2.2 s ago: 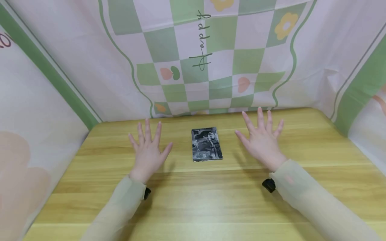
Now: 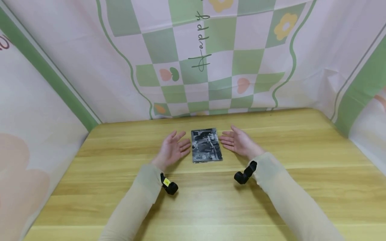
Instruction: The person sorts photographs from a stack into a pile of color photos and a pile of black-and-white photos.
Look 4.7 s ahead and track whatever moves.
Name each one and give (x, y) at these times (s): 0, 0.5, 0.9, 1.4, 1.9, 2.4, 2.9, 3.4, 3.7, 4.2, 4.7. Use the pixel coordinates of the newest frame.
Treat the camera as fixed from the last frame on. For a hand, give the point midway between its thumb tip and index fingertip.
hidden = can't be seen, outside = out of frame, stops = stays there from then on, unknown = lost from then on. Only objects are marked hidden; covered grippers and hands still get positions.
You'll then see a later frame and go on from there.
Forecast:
black-and-white photo of a busy scene: (206, 145) (206, 145) (205, 143) (206, 141) (204, 140) (199, 146) (190, 162) (173, 176) (168, 177) (165, 176) (165, 176)
left hand: (189, 132) (191, 132) (190, 132) (192, 133) (199, 141) (193, 146) (184, 161) (167, 175) (162, 177) stops
right hand: (235, 129) (234, 129) (232, 130) (228, 135) (225, 137) (220, 142) (212, 159) (194, 172) (189, 173) (186, 172) (186, 171)

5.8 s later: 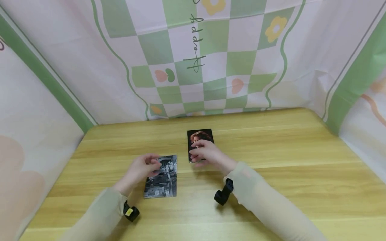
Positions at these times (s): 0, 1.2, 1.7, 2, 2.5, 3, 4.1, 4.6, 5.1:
color portrait photo of a red-haired woman: (201, 145) (201, 145) (201, 145) (201, 145) (201, 145) (202, 144) (203, 144) (203, 146) (207, 150)
left hand: (169, 161) (195, 144) (195, 144) (195, 144) (196, 144) (196, 144) (196, 145) (197, 145) (200, 148)
right hand: (199, 148) (226, 137) (227, 138) (226, 138) (226, 138) (226, 138) (223, 140) (222, 142) (225, 147)

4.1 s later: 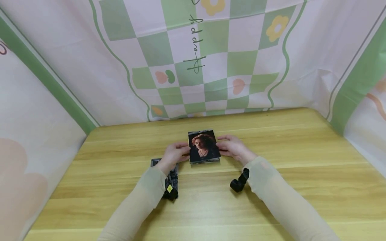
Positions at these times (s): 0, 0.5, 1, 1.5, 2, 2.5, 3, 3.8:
color portrait photo of a red-haired woman: (204, 145) (205, 147) (208, 151) (218, 154) (228, 156) (240, 158) (247, 161) (249, 162)
left hand: (197, 146) (198, 146) (201, 149) (210, 153) (220, 155) (231, 156) (238, 158) (239, 160)
right hand: (225, 141) (223, 143) (226, 148) (236, 149) (247, 152) (259, 154) (267, 158) (268, 159)

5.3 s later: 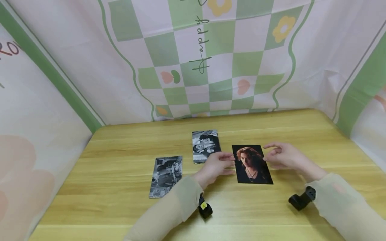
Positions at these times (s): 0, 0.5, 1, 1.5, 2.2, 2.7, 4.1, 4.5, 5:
left hand: (241, 158) (229, 154) (215, 149) (203, 146) (196, 145) (197, 145) (200, 146) stops
right hand: (272, 153) (262, 147) (252, 146) (244, 145) (234, 146) (231, 144) stops

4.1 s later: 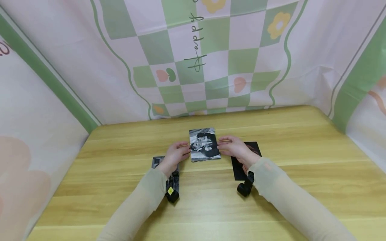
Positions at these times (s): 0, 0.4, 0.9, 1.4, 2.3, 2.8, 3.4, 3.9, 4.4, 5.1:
black-and-white photo of a couple with striped blinds: (204, 144) (205, 144) (205, 143) (205, 144) (205, 143) (204, 144) (193, 149) (180, 157) (169, 166) (164, 174)
left hand: (197, 145) (197, 145) (198, 144) (197, 144) (199, 146) (198, 147) (188, 152) (174, 159) (163, 169) (158, 176)
right hand: (227, 142) (227, 142) (228, 142) (227, 142) (227, 143) (225, 143) (216, 147) (203, 155) (192, 163) (187, 169)

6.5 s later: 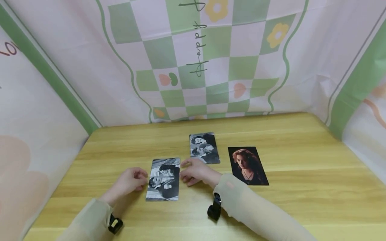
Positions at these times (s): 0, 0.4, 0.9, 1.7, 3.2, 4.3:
left hand: (156, 179) (156, 174) (169, 164) (194, 153) (200, 144) (199, 146)
right hand: (188, 171) (192, 165) (202, 153) (219, 146) (229, 139) (226, 142)

